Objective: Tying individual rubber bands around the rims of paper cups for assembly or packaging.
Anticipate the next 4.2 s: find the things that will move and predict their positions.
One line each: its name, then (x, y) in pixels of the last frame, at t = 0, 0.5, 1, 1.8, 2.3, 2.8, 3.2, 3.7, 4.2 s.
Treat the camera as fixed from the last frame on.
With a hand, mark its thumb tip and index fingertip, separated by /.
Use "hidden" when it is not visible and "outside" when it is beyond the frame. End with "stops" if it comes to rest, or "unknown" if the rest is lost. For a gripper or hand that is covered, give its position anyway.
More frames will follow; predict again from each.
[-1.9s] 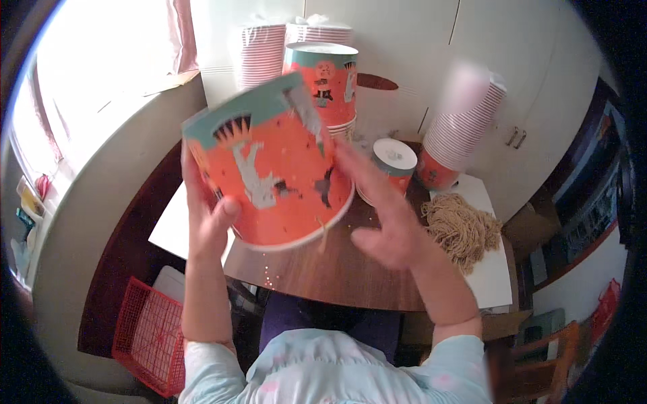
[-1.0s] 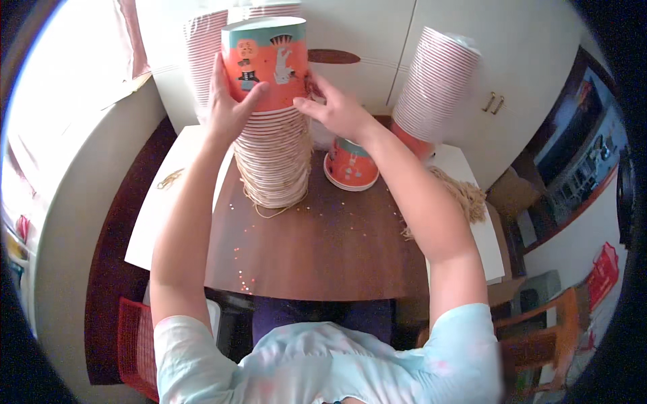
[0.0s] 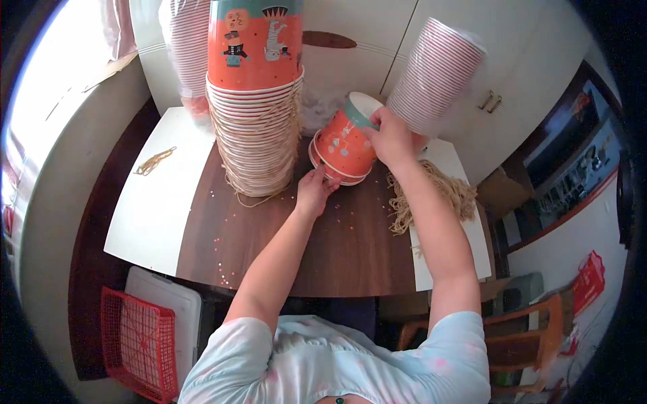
orange printed paper cup: (350, 137) (383, 158) (348, 219) (318, 241) stops
tan string band: hidden hidden hidden hidden (371, 205) (355, 211) (312, 219) (372, 220) (370, 216)
left hand: (320, 163)/(327, 167) (332, 156)/(332, 152) (298, 229)/(296, 193) (275, 209)/(270, 192) (340, 224)/(338, 216) (342, 210)/(338, 211) (301, 224)/(302, 212) (273, 204)/(279, 200) (277, 210)/(282, 203)
right hand: (364, 128)/(375, 121) (437, 178)/(427, 170) (377, 260)/(368, 242) (394, 214)/(391, 209) (379, 203)/(376, 201) (352, 214)/(358, 205) (321, 219)/(322, 210) (294, 212)/(296, 214) (289, 209)/(292, 212)

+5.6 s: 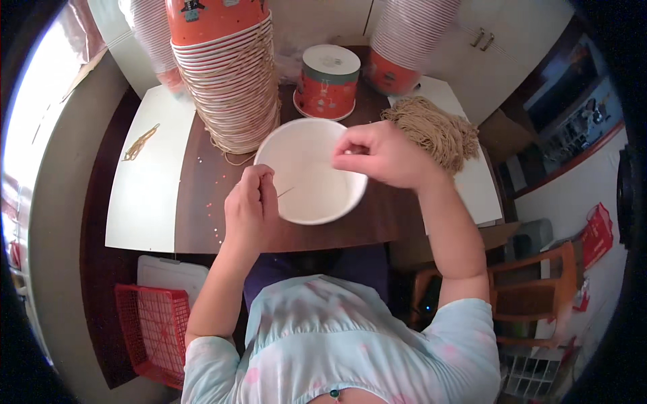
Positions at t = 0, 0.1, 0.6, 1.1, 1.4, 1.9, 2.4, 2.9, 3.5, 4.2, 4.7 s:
orange printed paper cup: (309, 172) (305, 166) (301, 159) (303, 169) (309, 165) (306, 151) (307, 160) (299, 157) (302, 164) (257, 165) (257, 165)
tan string band: (289, 190) (321, 180) (296, 192) (301, 203) (308, 205) (305, 191) (300, 209) (296, 210) (294, 215) (275, 218) (277, 216)
left hand: (271, 181)/(271, 177) (266, 177)/(265, 173) (268, 172)/(269, 171) (255, 172)/(263, 173) (264, 169)/(272, 171) (286, 185)/(287, 180) (288, 214)/(278, 191) (294, 217)/(278, 185) (287, 223)/(278, 206) (270, 223)/(259, 212) (271, 228)/(268, 218)
right hand: (338, 164)/(340, 161) (374, 164)/(376, 161) (311, 189)/(304, 164) (303, 183)/(311, 178) (317, 194)/(328, 194) (317, 194)/(321, 190) (302, 249)/(300, 239) (306, 209)/(297, 202) (298, 228)/(299, 219) (282, 218)/(270, 218) (286, 215)/(275, 215)

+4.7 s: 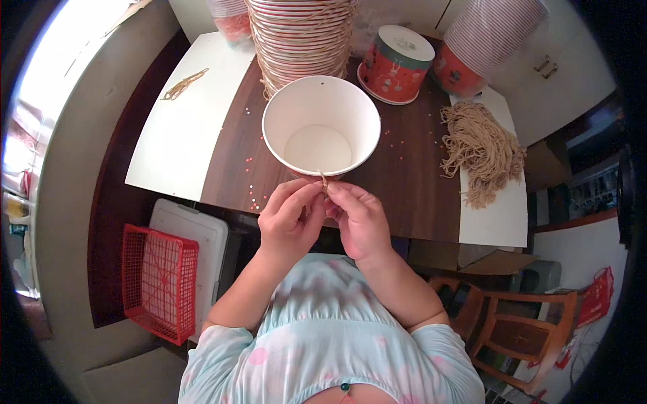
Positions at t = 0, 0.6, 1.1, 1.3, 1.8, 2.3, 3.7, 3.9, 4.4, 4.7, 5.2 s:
orange printed paper cup: (321, 126) (321, 126) (320, 127) (317, 127) (303, 129) (311, 124) (381, 161) stops
tan string band: (325, 185) (321, 182) (317, 184) (313, 185) (316, 185) (322, 185) (393, 180) (386, 177) (354, 165) (349, 167) (381, 172)
left hand: (317, 196)/(318, 184) (315, 199)/(315, 181) (309, 198)/(313, 189) (298, 195)/(301, 189) (301, 196)/(302, 193) (306, 196)/(309, 193) (294, 177)/(288, 188) (370, 129)/(366, 148) (341, 153)/(349, 144) (347, 154)/(349, 133) (307, 136)/(313, 129)
right hand: (336, 187)/(323, 184) (333, 188)/(318, 181) (326, 180)/(313, 181) (332, 178)/(319, 179) (334, 172)/(340, 174) (326, 198)/(326, 177) (418, 204)/(411, 121) (362, 145)/(345, 116) (385, 151)/(380, 139) (351, 172)/(329, 138) (345, 137)/(348, 141)

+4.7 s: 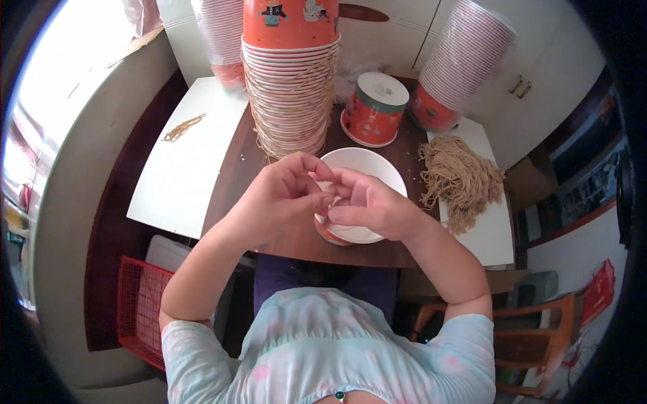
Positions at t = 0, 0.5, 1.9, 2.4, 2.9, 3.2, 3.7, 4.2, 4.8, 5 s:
orange printed paper cup: (360, 192) (360, 192) (355, 191) (349, 193) (357, 198) (354, 193) (351, 198) (340, 192) (343, 188) (336, 189)
tan string band: (332, 207) (363, 209) (327, 194) (335, 217) (331, 214) (329, 221) (336, 224) (319, 231) (319, 227) (311, 226)
left hand: (329, 196)/(330, 178) (296, 181)/(302, 174) (290, 193)/(292, 198) (307, 202)/(312, 208) (329, 216)/(335, 218) (319, 214)/(323, 213) (311, 236)/(315, 229) stops
right hand: (333, 211)/(314, 183) (329, 181)/(332, 184) (323, 232)/(334, 189) (365, 228)/(367, 218) (327, 211)/(333, 202) (347, 224)/(354, 213) (329, 253)/(331, 251) (335, 248)/(337, 234) (331, 243)/(334, 235) (322, 241)/(317, 225)

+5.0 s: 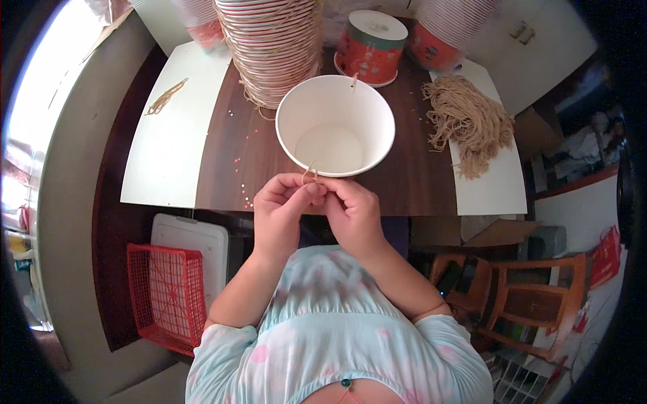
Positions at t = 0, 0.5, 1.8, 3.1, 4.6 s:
orange printed paper cup: (335, 126) (296, 126) (299, 129) (310, 127) outside
tan string band: (310, 177) (304, 181) (304, 184) (292, 174) hidden
left hand: (311, 186)/(310, 181) (295, 188)/(295, 184) (289, 191)/(293, 186) (257, 160)/(260, 163) outside
right hand: (324, 192)/(318, 174) (326, 179)/(309, 178) (332, 177)/(321, 179) (317, 182)/(320, 177) outside

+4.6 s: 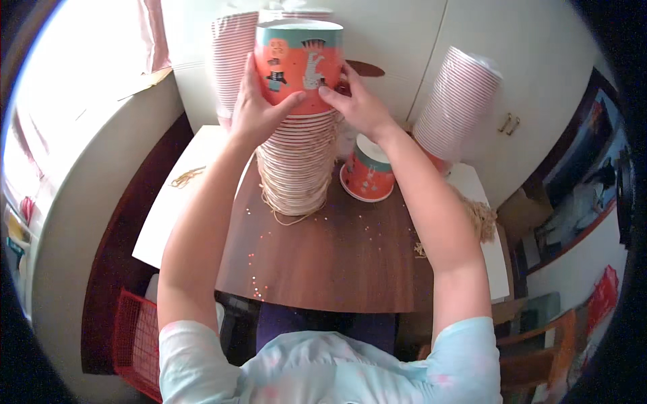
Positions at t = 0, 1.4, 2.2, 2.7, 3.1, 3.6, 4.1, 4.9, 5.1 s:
orange printed paper cup: (299, 68) (297, 91) stops
orange printed paper cup: (368, 169) (407, 134) (341, 257) (334, 261) stops
tan string band: hidden hidden hidden hidden (438, 218) (439, 214) (389, 231) (326, 244) (315, 249)
left hand: (302, 97)/(247, 58) (343, 188)/(349, 189) (300, 243)/(312, 228) (317, 213)/(315, 201) (335, 226)/(338, 211) (335, 254)/(339, 241) (388, 241)/(383, 233) (317, 251)/(319, 242) (303, 252)/(306, 249)
right hand: (320, 85)/(334, 59) (434, 124)/(442, 122) (389, 267)/(388, 263) (431, 242)/(430, 232) (436, 221)/(436, 218) (438, 208)/(439, 213) (398, 214)/(390, 217) (334, 246)/(336, 239) (320, 247)/(320, 244)

